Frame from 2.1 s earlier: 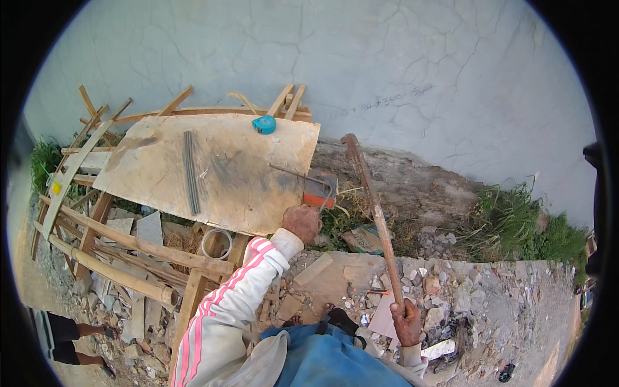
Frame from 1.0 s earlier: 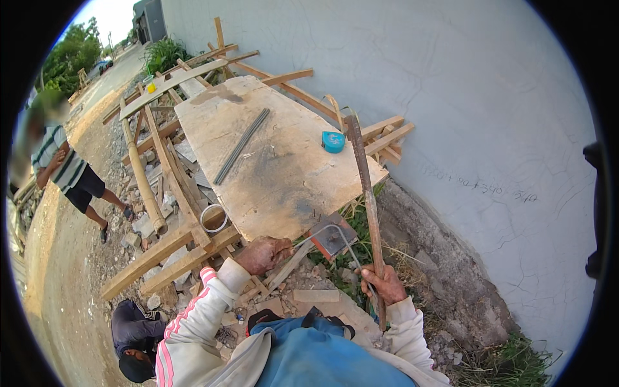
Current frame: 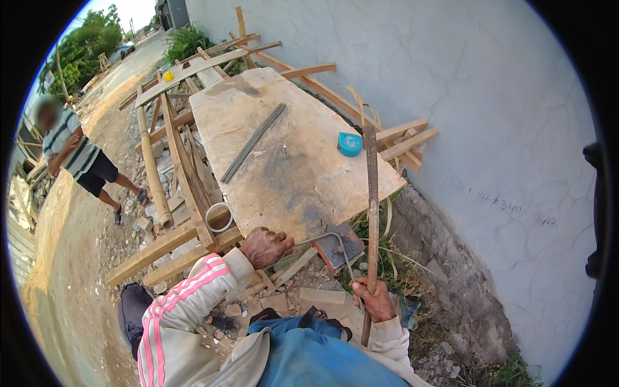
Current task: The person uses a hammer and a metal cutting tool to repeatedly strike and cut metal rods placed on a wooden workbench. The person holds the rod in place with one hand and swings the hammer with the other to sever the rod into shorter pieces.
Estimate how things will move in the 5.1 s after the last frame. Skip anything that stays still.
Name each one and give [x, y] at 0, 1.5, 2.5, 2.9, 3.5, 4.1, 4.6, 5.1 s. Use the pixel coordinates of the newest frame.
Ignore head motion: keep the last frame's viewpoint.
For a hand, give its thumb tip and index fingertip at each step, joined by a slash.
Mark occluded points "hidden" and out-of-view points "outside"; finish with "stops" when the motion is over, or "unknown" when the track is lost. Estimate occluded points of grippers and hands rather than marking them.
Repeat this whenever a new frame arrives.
long rusty rebar bending tool: [373, 213] [387, 278] [404, 276] [407, 277] [408, 281] [387, 312] [365, 319] [369, 324]
bent steel rod: [336, 234] [339, 236] [339, 236] [341, 236] [343, 239] [350, 240] stops
left hand: [292, 250]/[282, 245] [318, 236]/[321, 229] [321, 237]/[323, 231] [321, 239]/[323, 232] [320, 235]/[324, 231] [329, 233]/[331, 229] [337, 248]/[335, 219] [325, 289]/[331, 239]
right hand: [354, 284]/[352, 285] [411, 318]/[425, 323] [436, 290]/[445, 287] [437, 285]/[446, 287] [439, 291]/[445, 297] [390, 345]/[405, 352] [357, 359]/[367, 372] outside

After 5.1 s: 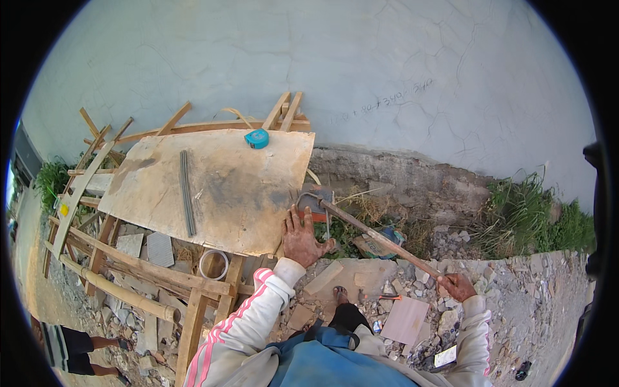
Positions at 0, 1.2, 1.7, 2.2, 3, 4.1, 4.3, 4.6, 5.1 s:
long rusty rebar bending tool: [381, 238] [366, 257] [370, 258] [369, 254] [348, 202] [309, 166] [315, 179] [313, 184] [317, 180]
bent steel rod: [315, 196] [314, 194] [314, 194] [310, 194] [311, 193] [286, 189] [294, 199] stops
left hand: [333, 241]/[303, 207] [314, 241]/[308, 240] [313, 240]/[309, 241] [316, 228]/[306, 237] [315, 197]/[315, 205] [277, 205]/[276, 209] [286, 213]/[282, 214] [285, 214]/[282, 209] [287, 212]/[284, 209]
right hand: [436, 277]/[445, 287] [404, 322]/[415, 337] [407, 321]/[417, 335] [406, 322]/[421, 332] [360, 228]/[358, 225] [335, 203]/[332, 208] [341, 212]/[338, 216] stops

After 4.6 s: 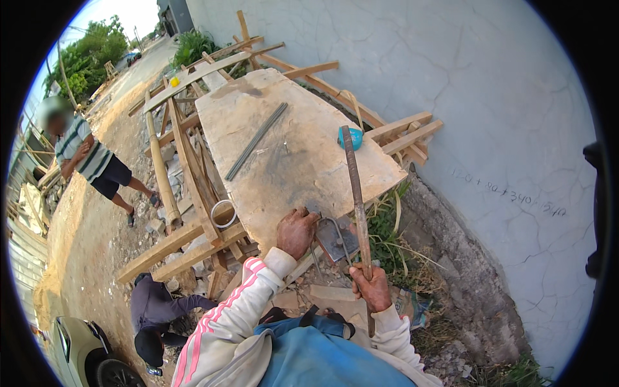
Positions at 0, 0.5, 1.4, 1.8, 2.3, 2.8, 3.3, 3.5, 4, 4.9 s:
long rusty rebar bending tool: [361, 221] [366, 221] [411, 271] [413, 268] [408, 273] [396, 294] [388, 306] [374, 318] [375, 318] [368, 314]
bent steel rod: [333, 221] [334, 220] [337, 221] [336, 220] [337, 221] [340, 224] [344, 227] [342, 225] [345, 229] [347, 229]
left hand: [313, 225]/[314, 219] [316, 225]/[317, 220] [319, 226]/[318, 221] [318, 226]/[318, 221] [316, 227]/[318, 220] [317, 225]/[318, 219] [329, 249]/[324, 219] [326, 266]/[326, 219] [327, 279]/[325, 234] [327, 272]/[324, 232]
right hand: [352, 269]/[350, 269] [355, 269]/[353, 269] [438, 286]/[447, 285] [440, 278]/[449, 277] [458, 293]/[472, 295] [446, 342]/[455, 351] [399, 380]/outside outside outside outside

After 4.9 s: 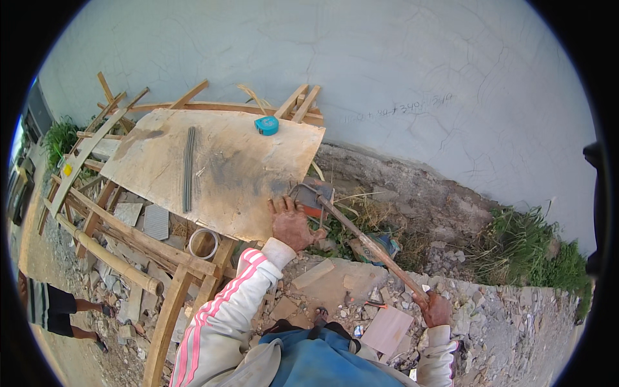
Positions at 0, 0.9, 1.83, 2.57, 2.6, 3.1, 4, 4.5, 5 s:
long rusty rebar bending tool: [368, 243] [364, 256] [366, 254] [328, 192] [330, 190] [357, 164] [327, 159] stops
left hand: [320, 231]/[295, 204] [317, 229]/[301, 210] [296, 198]/[294, 189] [289, 198]/[289, 193] [288, 198]/[289, 193] [289, 201]/[284, 195] [289, 205]/[283, 202] [289, 205]/[288, 200] [291, 204]/[289, 198]
right hand: [414, 296]/[427, 300] [389, 321]/[403, 333] [384, 330]/[395, 335] [313, 230]/[310, 239] [312, 228]/[308, 235] [330, 209]/[329, 212] [326, 201]/[330, 204] stops

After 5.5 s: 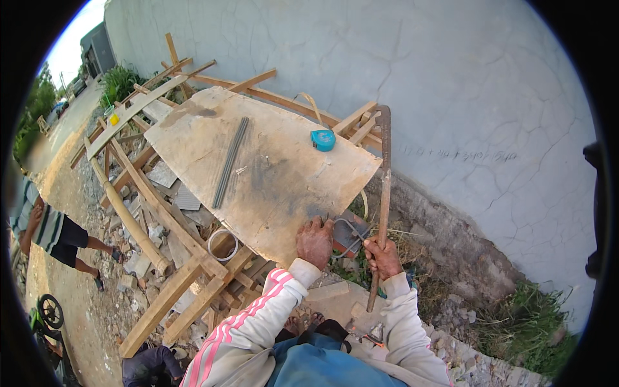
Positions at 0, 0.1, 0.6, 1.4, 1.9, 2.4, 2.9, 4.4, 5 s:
long rusty rebar bending tool: [385, 196] [385, 197] [379, 192] [393, 196] [398, 244] [406, 241] [410, 232] [395, 267] [377, 293]
right hand: [366, 241]/[368, 245] [366, 242]/[368, 245] [361, 243]/[362, 246] [391, 243]/[391, 246] [432, 278]/[438, 278] [434, 253]/[442, 251] [433, 235]/[439, 231] [421, 291]/[427, 293] [375, 331]/[384, 339]

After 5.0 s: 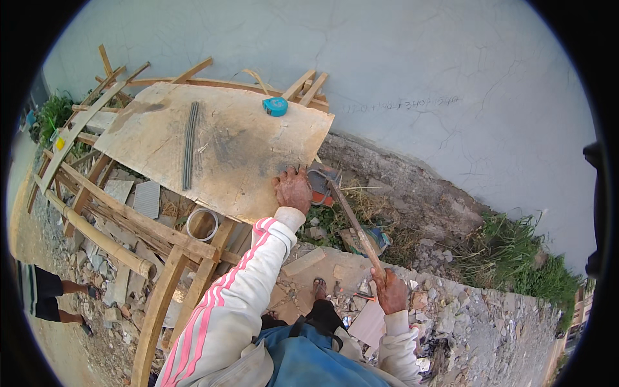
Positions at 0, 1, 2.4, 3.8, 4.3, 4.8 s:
long rusty rebar bending tool: [362, 235] [362, 233] [349, 240] [414, 188] [389, 210] [377, 201]
bent steel rod: [325, 177] [323, 176] [322, 174] [304, 177] [308, 177] [312, 180]
left hand: [305, 180]/[302, 172] [306, 181]/[303, 173] [303, 180]/[302, 180] [286, 183]/[283, 180] stops
right hand: [373, 271]/[382, 278] [378, 272]/[388, 279] [362, 309]/[366, 313] [407, 245]/[404, 250] [400, 241]/[400, 246] [407, 212]/[415, 215]

